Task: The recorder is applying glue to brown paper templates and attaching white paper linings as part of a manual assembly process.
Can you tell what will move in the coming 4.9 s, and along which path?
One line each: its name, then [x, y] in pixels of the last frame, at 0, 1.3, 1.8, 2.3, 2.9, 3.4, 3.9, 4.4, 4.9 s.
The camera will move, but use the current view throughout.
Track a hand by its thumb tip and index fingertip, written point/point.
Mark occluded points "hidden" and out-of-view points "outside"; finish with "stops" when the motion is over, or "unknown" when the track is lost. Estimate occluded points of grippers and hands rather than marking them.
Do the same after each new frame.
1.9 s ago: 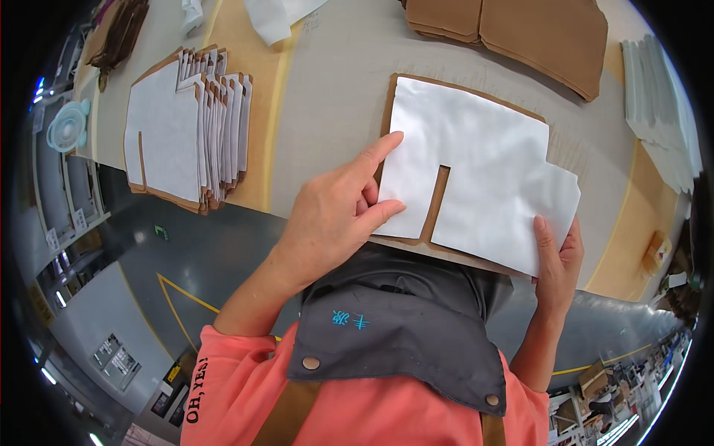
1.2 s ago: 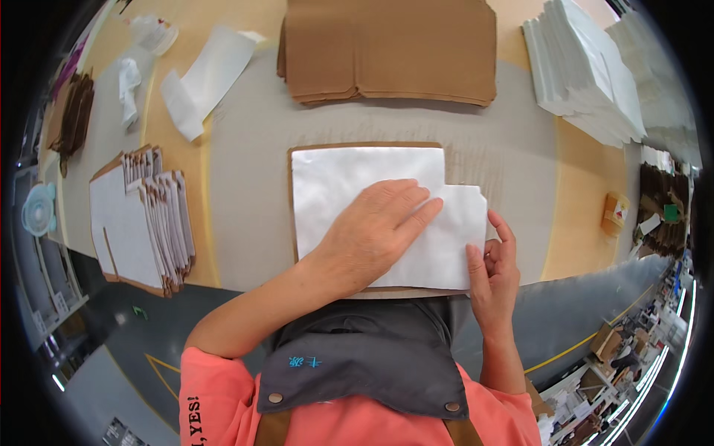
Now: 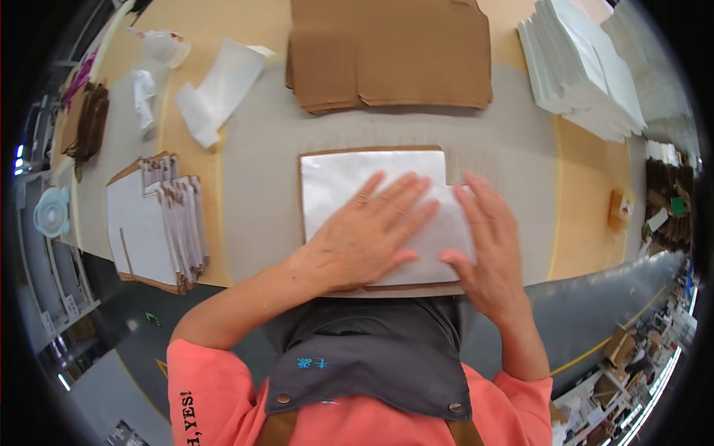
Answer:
white paper lining: [385, 217] [385, 217] [382, 205] [375, 209] [398, 203] [394, 198] [509, 365] [560, 210] [560, 210]
left hand: [411, 257]/[437, 210] [334, 199]/[315, 146] [284, 185]/[274, 152] [319, 189]/[305, 158] [325, 188]/[329, 183] [362, 186]/[376, 165] [366, 197]/[382, 163] [377, 288]/[398, 236] [369, 215]/[366, 169]
right hand: [437, 247]/[469, 182] [375, 212]/[391, 140] [354, 161]/[352, 157] [364, 168]/[351, 161] [385, 175]/[384, 158] [415, 201]/[410, 194] [581, 364]/[583, 358] [592, 162]/[591, 152] [443, 155]/[441, 133]

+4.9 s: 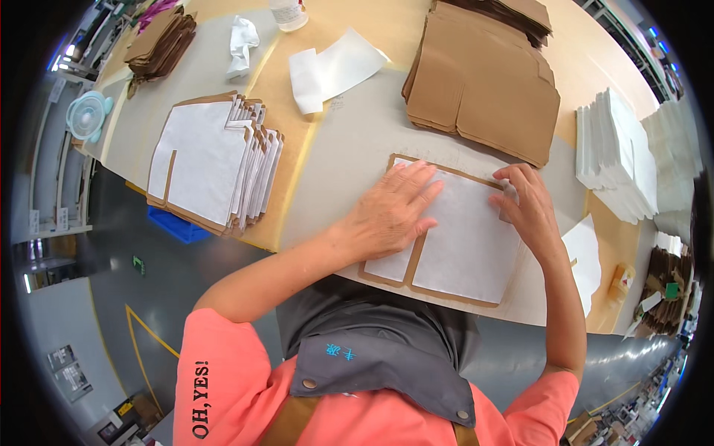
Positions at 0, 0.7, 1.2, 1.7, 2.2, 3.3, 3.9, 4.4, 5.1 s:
brown paper template: [421, 240] [421, 240] [421, 233] [418, 235] [424, 233] [179, 171] stops
white paper lining: [452, 232] [452, 232] [439, 230] [442, 229] [448, 232] [193, 171] [202, 165] stops
left hand: [430, 227]/[441, 188] [365, 245]/[391, 232] [354, 291]/[375, 280] [381, 249]/[407, 230] [376, 242]/[405, 223] [179, 145]/[167, 124] [191, 139]/[182, 114] [351, 207]/[354, 169] [416, 132]/[423, 118]
right hand: [498, 199]/[503, 180] [500, 197]/[504, 172] [500, 194]/[504, 171] [493, 200]/[501, 183] [492, 203]/[502, 199] [250, 100]/[261, 82] [458, 115]/[462, 108] [451, 127]/[449, 128] [464, 94]/[464, 90]

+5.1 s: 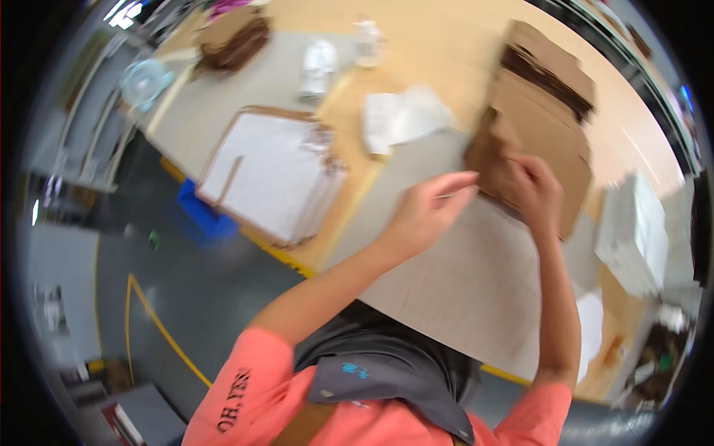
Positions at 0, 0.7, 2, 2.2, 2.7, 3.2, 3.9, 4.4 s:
brown paper template: [535, 151] [606, 221] [478, 292] [472, 285] stops
amber glue squeeze bottle: [615, 351] [615, 351] [621, 359] [620, 358] [613, 369] [557, 313] [506, 280] [527, 302]
left hand: [475, 195]/[481, 183] [580, 241]/[589, 235] [448, 337]/[479, 302] [446, 332]/[477, 298] [470, 285]/[488, 243] [426, 310]/[439, 274] stops
right hand: [519, 166]/[519, 163] [618, 262]/[612, 241] [615, 345]/[629, 347] [628, 347]/[626, 347] [612, 393]/[620, 363] [555, 327]/[575, 294] [456, 309]/[524, 268] [480, 323]/[551, 293]

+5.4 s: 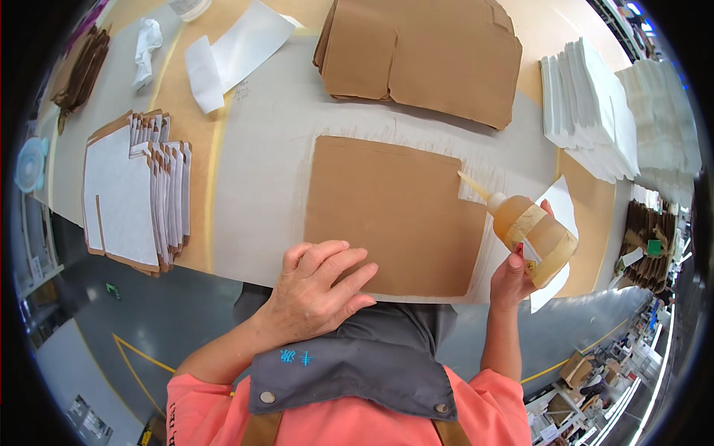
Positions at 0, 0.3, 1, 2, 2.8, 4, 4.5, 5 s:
amber glue squeeze bottle: [532, 236] [524, 265] [541, 279] [502, 328] [518, 276] [472, 309] [484, 349] [547, 287]
left hand: [371, 300]/[368, 269] [376, 305]/[372, 274] [380, 316]/[379, 288] [367, 339]/[369, 314] [346, 331]/[347, 308] [347, 327]/[348, 303] [359, 333]/[358, 310] [348, 337]/[350, 317]
right hand: [512, 264]/[558, 216] [495, 294]/[549, 241] [526, 300]/[566, 266] [491, 352]/[525, 302] [520, 321]/[537, 235] [453, 348]/[501, 270] [443, 373]/[511, 335] [557, 322]/[559, 263]

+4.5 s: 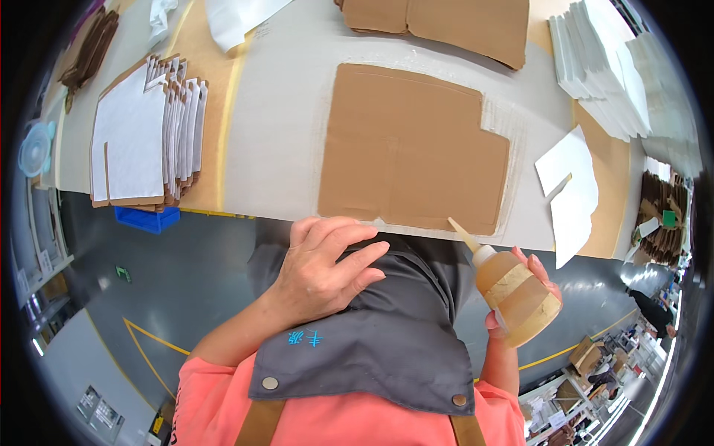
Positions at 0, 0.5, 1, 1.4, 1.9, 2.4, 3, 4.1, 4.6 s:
amber glue squeeze bottle: [515, 295] [575, 227] [505, 175] [496, 217] [450, 211] [466, 68] [456, 159] [615, 182] [617, 191]
left hand: [382, 274]/[381, 247] [370, 278]/[371, 254] [361, 278]/[361, 252] [368, 292]/[366, 267] [366, 292]/[364, 266] [370, 281]/[367, 253] [368, 290]/[369, 264] [528, 420]/[566, 368] [551, 166]/[559, 134]
right hand: [472, 324]/[542, 281] [591, 259]/[584, 206] [511, 199]/[526, 148] [497, 246]/[515, 182] [465, 241]/[477, 170] [489, 78]/[482, 56] [473, 183]/[476, 125] [601, 160]/[622, 156] [587, 170]/[590, 167]

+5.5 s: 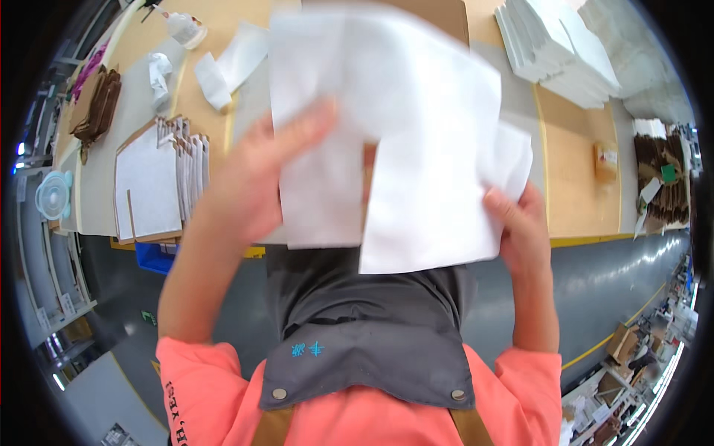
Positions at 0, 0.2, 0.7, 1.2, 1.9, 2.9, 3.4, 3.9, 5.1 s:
white paper lining: [402, 145] [388, 199] [394, 173] [395, 170] [394, 168] [393, 169] [390, 167] [392, 170] [387, 174]
left hand: [322, 113]/[352, 104] [323, 192]/[334, 176] [340, 161]/[346, 150] [342, 156]/[350, 148] [340, 158]/[321, 114] [348, 165]/[337, 135] [347, 169]/[332, 133] [336, 215]/[321, 159] [432, 191]/[455, 166]
right hand: [487, 194]/[480, 167] [462, 218]/[462, 196] [462, 189]/[465, 173] [460, 184]/[463, 170] [461, 186]/[464, 171] [468, 183]/[471, 167] [465, 186]/[470, 168] [463, 184]/[473, 167] [470, 208]/[489, 182]

